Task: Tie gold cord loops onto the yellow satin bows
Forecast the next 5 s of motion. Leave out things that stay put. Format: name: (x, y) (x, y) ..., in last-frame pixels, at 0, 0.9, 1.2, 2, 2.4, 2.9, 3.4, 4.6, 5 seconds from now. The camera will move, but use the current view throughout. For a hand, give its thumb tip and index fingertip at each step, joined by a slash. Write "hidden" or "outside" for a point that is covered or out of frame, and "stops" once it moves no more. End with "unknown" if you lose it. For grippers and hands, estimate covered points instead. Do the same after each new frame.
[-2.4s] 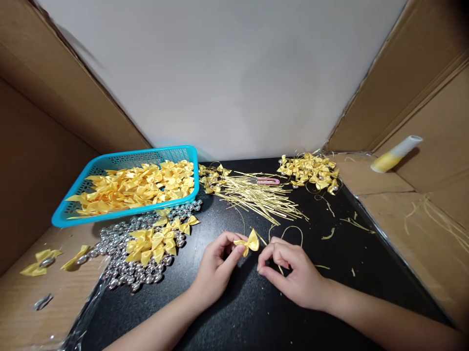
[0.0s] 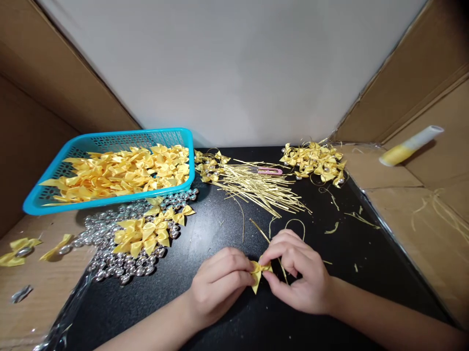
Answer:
yellow satin bow: (259, 271) (258, 268) (259, 267) (255, 256) (255, 250) (252, 248) (260, 251) (262, 273) (258, 264)
thin gold cord: (295, 220) (296, 221) (296, 222) (289, 240) (289, 240) (296, 222) (290, 234) (295, 222) (296, 223)
left hand: (254, 282)/(260, 286) (252, 273)/(258, 282) (251, 273)/(257, 282) (249, 254)/(250, 259) (254, 252)/(249, 251) (262, 254)/(257, 254) (260, 252)/(254, 256) (250, 280)/(265, 293) (255, 266)/(255, 253)
right hand: (268, 270)/(295, 282) (267, 265)/(278, 287) (276, 251)/(300, 272) (276, 252)/(299, 252) (272, 269)/(289, 268) (264, 254)/(281, 275) (272, 249)/(290, 259) (258, 264)/(279, 245) (259, 259)/(285, 253)

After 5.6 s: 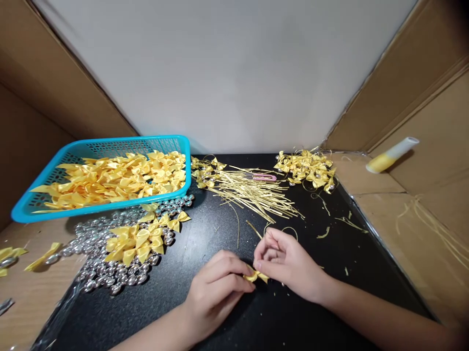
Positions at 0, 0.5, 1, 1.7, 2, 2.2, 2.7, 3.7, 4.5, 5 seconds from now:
yellow satin bow: (256, 275) (240, 241) (252, 253) (251, 256) (252, 256) (249, 250) (245, 254) (245, 262) (246, 262) (248, 266)
thin gold cord: (289, 228) (279, 225) (291, 232) (291, 233) (291, 232) (286, 236) (290, 233) stops
left hand: (245, 282)/(256, 293) (239, 243)/(240, 234) (255, 259)/(251, 259) (257, 259)/(257, 268) (259, 262)/(256, 268) (255, 255)/(251, 258) (249, 256)/(241, 260) (240, 268)/(240, 279) (239, 269)/(241, 280) (240, 274)/(244, 286)
right hand: (252, 271)/(275, 254) (255, 259)/(276, 252) (253, 261)/(284, 258) (257, 256)/(277, 261) (257, 254)/(272, 260) (268, 242)/(268, 255) (258, 258)/(254, 275) (254, 274)/(257, 289) stops

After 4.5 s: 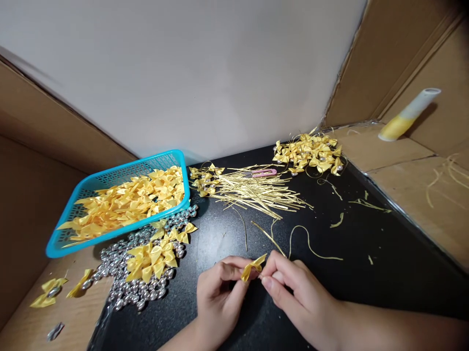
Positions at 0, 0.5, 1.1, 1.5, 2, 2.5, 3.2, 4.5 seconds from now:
yellow satin bow: (254, 266) (255, 270) (254, 269) (254, 268) (257, 281) (257, 281) (259, 280) (250, 265)
left hand: (248, 273)/(249, 286) (249, 279)/(253, 292) (248, 276)/(250, 290) (249, 278)/(252, 292) (256, 289)/(265, 295) (256, 292)/(262, 299) (259, 290)/(258, 270) (258, 272)/(261, 256)
right hand: (262, 278)/(269, 293) (265, 279)/(270, 295) (265, 280)/(272, 297) (264, 279)/(271, 295) (264, 282)/(271, 300) (265, 280)/(269, 297) (264, 275)/(262, 286) (257, 267)/(254, 270)

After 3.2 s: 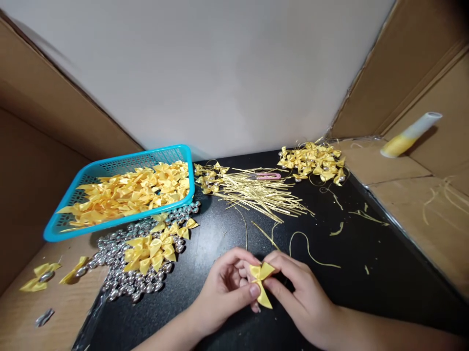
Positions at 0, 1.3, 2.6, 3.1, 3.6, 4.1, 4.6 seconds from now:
thin gold cord: (299, 232) (298, 235) (341, 231) (326, 274) hidden hidden hidden
left hand: (260, 290)/(260, 269) (257, 273)/(263, 257) (266, 265)/(270, 266) (180, 254)/(185, 253) (174, 206)/(201, 194) unknown
right hand: (264, 275)/(261, 286) (258, 267)/(254, 270) outside (362, 203)/(349, 176) unknown

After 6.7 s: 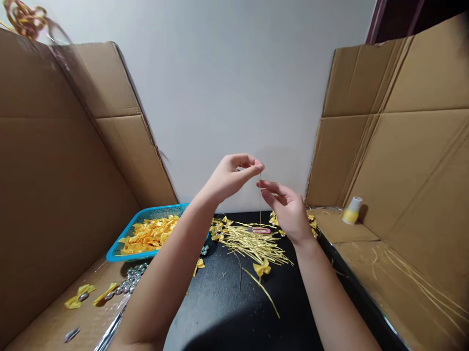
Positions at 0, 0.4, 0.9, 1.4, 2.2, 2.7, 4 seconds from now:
yellow satin bow: (262, 268) (262, 268) (273, 272) (271, 267) (264, 275) (259, 273) (260, 284)
thin gold cord: (260, 214) (265, 230) (273, 216) (282, 213) (285, 234) (288, 227) (280, 256)
sewing needle: (261, 173) (267, 184) (277, 179) (293, 172) hidden hidden (295, 216)
left hand: (263, 166)/(262, 173) (264, 185)/(265, 184) (273, 287)/(270, 282) (265, 269)/(266, 270) (267, 284)/(275, 272) (263, 280)/(266, 277) (272, 292)/(266, 301)
right hand: (261, 189)/(257, 183) (264, 187)/(262, 187) (273, 183)/(272, 184) (287, 178)/(285, 179) (295, 211)/(292, 212) (311, 190)/(311, 188) (294, 222)/(295, 222)

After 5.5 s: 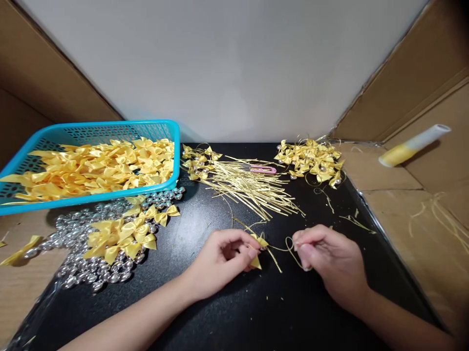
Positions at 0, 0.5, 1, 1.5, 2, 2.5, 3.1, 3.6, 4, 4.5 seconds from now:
yellow satin bow: (257, 249) (252, 243) (253, 237) (258, 245) (261, 247) stops
thin gold cord: (289, 245) (299, 249) (311, 254) (289, 245) (274, 239) stops
left hand: (262, 253)/(260, 256) (261, 245)/(258, 237) (257, 241)/(260, 229) (264, 254)/(269, 235) (265, 255)/(274, 240) (266, 255)/(276, 240) (265, 256)/(280, 240) (265, 254)/(277, 239) stops

